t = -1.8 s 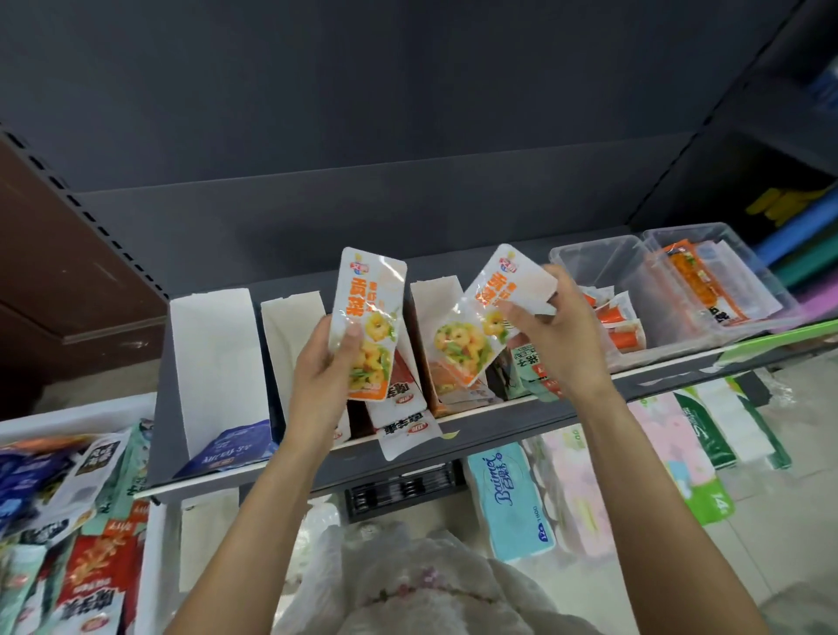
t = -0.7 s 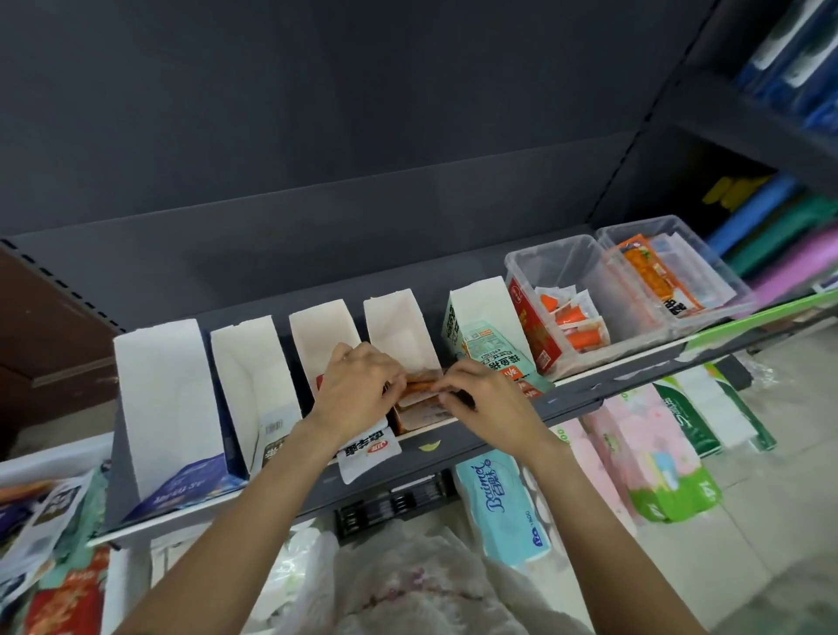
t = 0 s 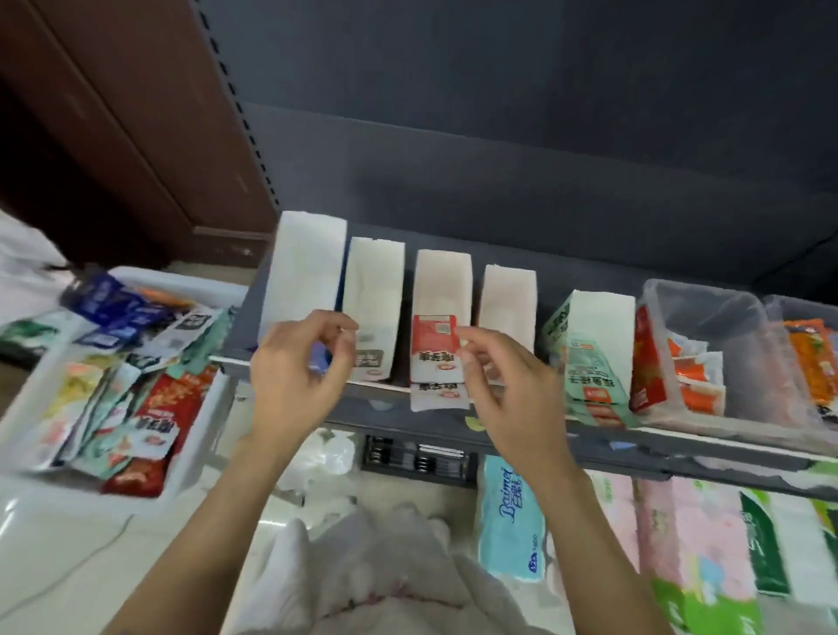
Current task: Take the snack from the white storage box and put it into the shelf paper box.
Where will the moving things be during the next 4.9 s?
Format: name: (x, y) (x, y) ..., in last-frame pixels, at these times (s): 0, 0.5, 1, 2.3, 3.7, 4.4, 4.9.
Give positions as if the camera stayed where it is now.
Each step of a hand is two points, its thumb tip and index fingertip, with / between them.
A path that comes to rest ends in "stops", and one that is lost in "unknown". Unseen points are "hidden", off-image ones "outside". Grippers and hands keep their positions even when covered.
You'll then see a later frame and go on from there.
white and orange snack packet: hidden hidden hidden hidden (124, 365) (326, 377) (506, 387)
white and orange snack packet: hidden hidden hidden hidden (99, 371) (290, 382) (461, 391)
white and orange snack packet: hidden hidden hidden hidden (100, 293) (388, 333) (505, 301)
mint green snack packet: hidden hidden hidden hidden (132, 301) (383, 418) (708, 380)
left hand: (341, 328)/(351, 327) (65, 426)/(45, 398) (136, 445)/(123, 395) (114, 403)/(88, 376) (90, 341)/(106, 322) (357, 400)/(367, 364) (479, 343)/(484, 325)
right hand: (467, 349)/(455, 329) (126, 405)/(115, 385) (134, 423)/(147, 389) (108, 389)/(149, 388) (92, 347)/(72, 333) (388, 407)/(442, 357) (732, 414)/(758, 407)

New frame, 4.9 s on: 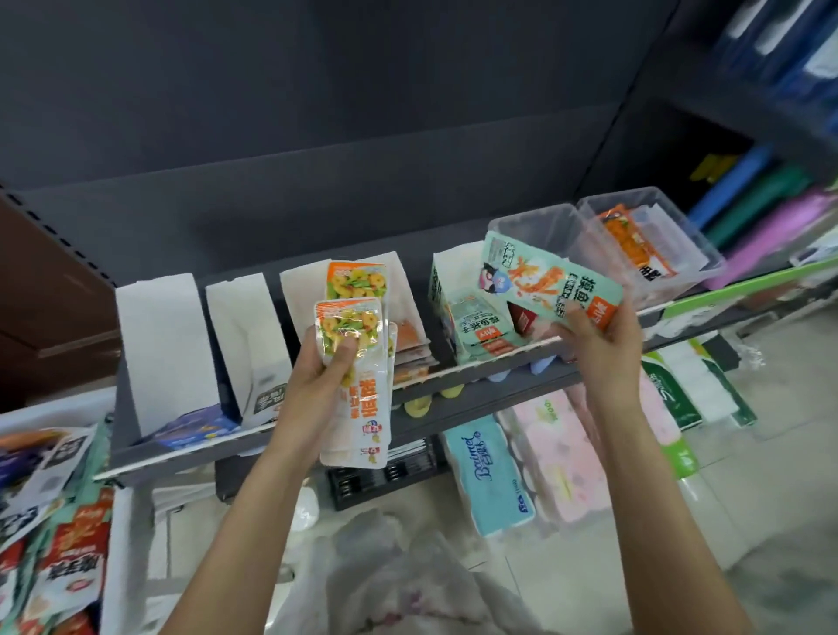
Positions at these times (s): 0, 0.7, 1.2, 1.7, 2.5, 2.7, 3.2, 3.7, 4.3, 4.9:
white and orange snack packet: (392, 360) (419, 305) (397, 335) (447, 296) (380, 306) hidden hidden hidden hidden hidden
white and orange snack packet: (355, 382) (383, 329) (345, 332) (290, 370) (336, 314) (414, 300) (377, 320) hidden hidden hidden
white and orange snack packet: (357, 285) (393, 237) (304, 252) (268, 288) (272, 249) (287, 273) (286, 308) (378, 299) (373, 308) (351, 327)
mint green snack packet: (550, 281) (469, 321) (481, 322) stops
left hand: (351, 332)/(349, 315) (382, 281)/(382, 270) (331, 301)/(315, 284) (273, 336)/(264, 323) (324, 285)/(299, 278) (293, 285)/(285, 274) (286, 311)/(283, 299) (378, 304)/(366, 297) (368, 313)/(360, 278) (199, 448)/(214, 430)
right hand: (569, 299)/(582, 285) (473, 292)/(461, 279) (397, 360)/(395, 335) (459, 283)/(449, 277) (358, 342)/(372, 327) (444, 285)/(443, 273) (389, 321)/(371, 314) (400, 323)/(404, 316) (400, 318)/(378, 314) (289, 430)/(265, 449)

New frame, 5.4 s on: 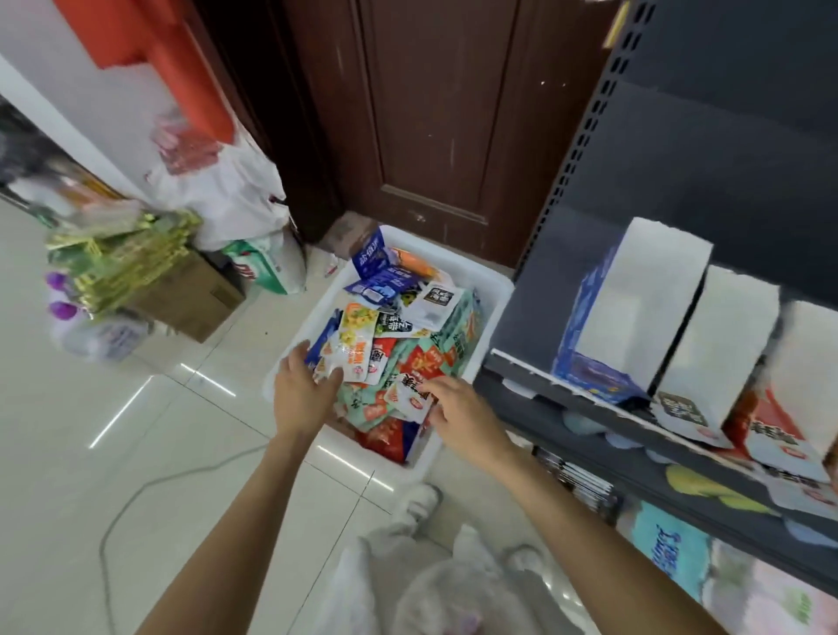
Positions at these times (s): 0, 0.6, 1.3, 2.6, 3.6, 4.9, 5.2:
white and black seaweed packet: (398, 325) (398, 325) (398, 325) (442, 312) outside (702, 406) (702, 406)
red and white snack packet: (416, 380) (416, 380) (412, 373) (385, 352) (722, 395) outside (788, 415)
white and orange snack packet: (354, 340) (360, 324) (365, 316) (361, 325) (724, 389) (724, 357) (756, 370)
left hand: (341, 366)/(310, 341) (391, 367)/(359, 315) (351, 333)/(371, 310) (380, 348)/(384, 322) (714, 403)/(765, 386) (724, 334)/(739, 317) (763, 351)/(751, 323)
right hand: (430, 400)/(415, 378) (376, 394)/(417, 355) (384, 366)/(409, 354) (443, 312)/(485, 303) outside outside (826, 461)/(801, 418)

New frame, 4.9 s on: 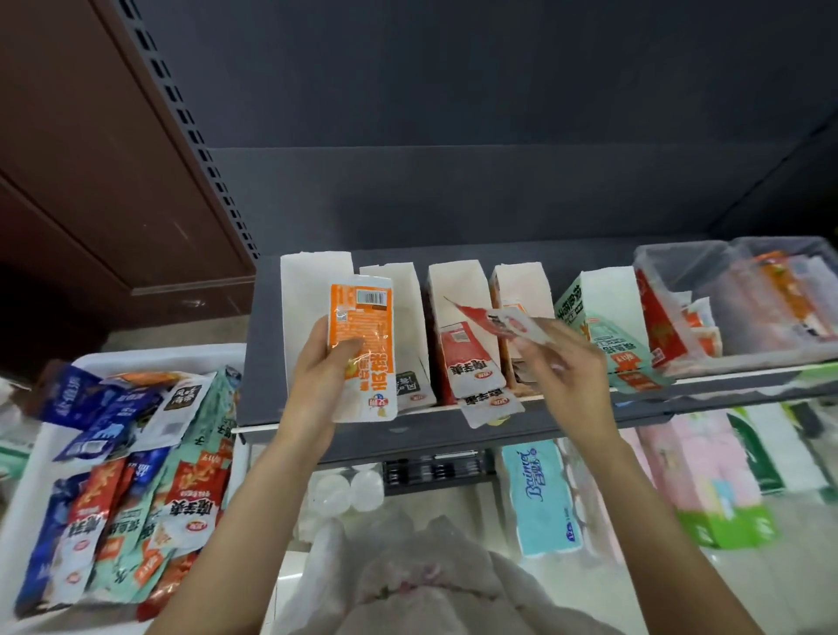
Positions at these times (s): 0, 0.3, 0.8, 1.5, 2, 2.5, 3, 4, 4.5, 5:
red and white snack packet: (501, 322) (464, 351) stops
white and orange snack packet: (363, 348) (391, 345) (538, 328) (519, 323) stops
red and white snack packet: (191, 504) (191, 504) (191, 504) (191, 504) (191, 504) (191, 504) (181, 482) (99, 459) (320, 393) (518, 343)
red and white snack packet: hidden hidden hidden hidden hidden hidden hidden (40, 456) (248, 412) (416, 374)
red and white snack packet: (88, 528) (88, 528) (88, 528) (88, 528) (88, 528) (75, 501) (82, 490) (151, 418) (205, 360) (381, 346)
left hand: (357, 330)/(359, 311) (388, 328)/(379, 308) (523, 317)/(530, 312) (508, 342)/(500, 290) (270, 429)/(281, 427) (110, 509)/(60, 488) (105, 511)/(87, 486) (78, 478)/(98, 451) (268, 431)/(269, 391) (420, 384)/(403, 361)
right hand: (521, 334)/(515, 310) (495, 371)/(467, 350) (568, 349)/(552, 324) (541, 339)/(515, 321) (320, 443)/(303, 441) (163, 532)/(143, 479) (162, 524)/(155, 475) (103, 536)/(82, 487) (304, 456)/(321, 425) (555, 361)/(559, 335)

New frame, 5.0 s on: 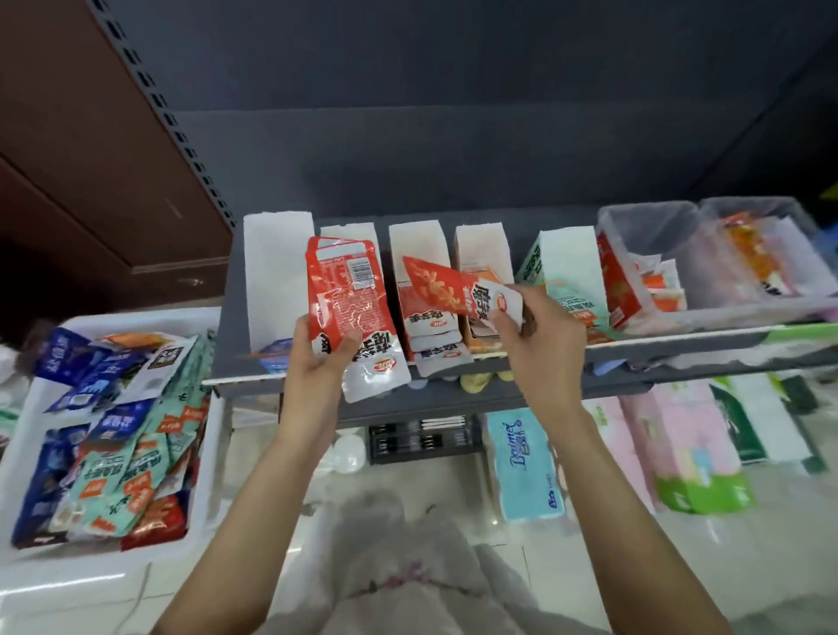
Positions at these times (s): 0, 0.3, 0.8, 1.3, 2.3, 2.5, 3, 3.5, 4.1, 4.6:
red and white snack packet: (462, 293) (425, 302) (426, 310) (427, 318) hidden hidden hidden hidden hidden hidden
red and white snack packet: (357, 318) (378, 296) (393, 270) (424, 287) hidden hidden hidden hidden hidden hidden
red and white snack packet: (318, 288) (336, 268) (356, 247) (350, 263) (419, 287) stops
mint green snack packet: hidden hidden hidden hidden hidden hidden (161, 453) (161, 453) (140, 459) (139, 455)
left hand: (361, 327)/(346, 306) (369, 298)/(350, 284) (379, 267)/(377, 258) (341, 266)/(346, 260) (399, 284)/(381, 251) (373, 282)/(362, 263) (105, 491)/(84, 481) (128, 483)/(103, 451) (103, 484)/(94, 455) (87, 483)/(82, 462)
right hand: (495, 308)/(498, 283) (439, 306)/(422, 288) (434, 329)/(410, 281) (460, 293)/(440, 279) (446, 311)/(436, 286) (436, 300)/(423, 283) (215, 458)/(196, 446) (139, 471)/(180, 440) (155, 445)/(161, 450) (177, 448)/(177, 449)

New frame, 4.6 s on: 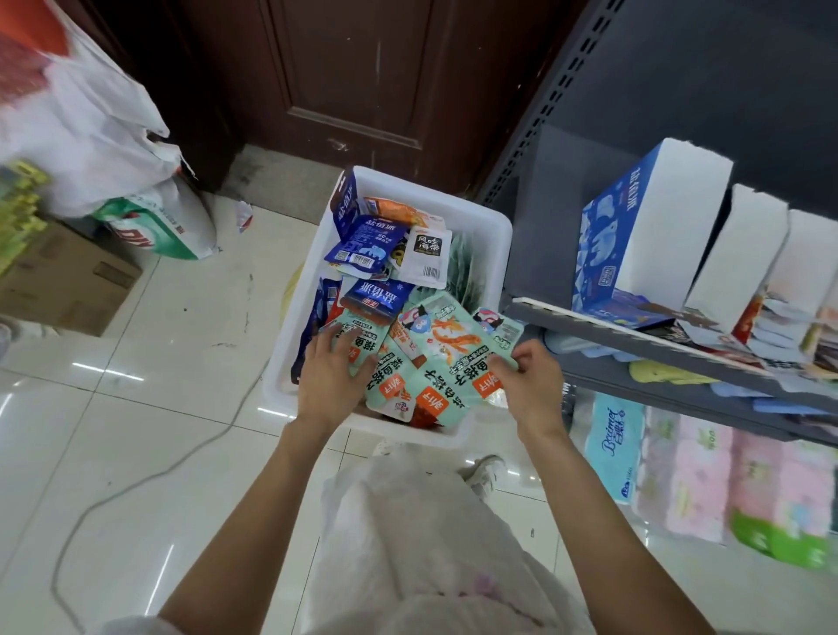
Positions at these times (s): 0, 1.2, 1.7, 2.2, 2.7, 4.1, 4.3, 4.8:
mint green snack packet: (452, 348) (683, 337) outside outside outside hidden hidden hidden
mint green snack packet: hidden (663, 317) outside outside outside outside stops
white and orange snack packet: hidden (611, 269) outside outside outside outside outside outside
left hand: (374, 350)/(358, 325) (652, 323)/(647, 282) outside outside outside outside outside outside/(837, 295)
right hand: (491, 356)/(508, 362) (727, 362)/(724, 347) outside outside outside outside outside outside

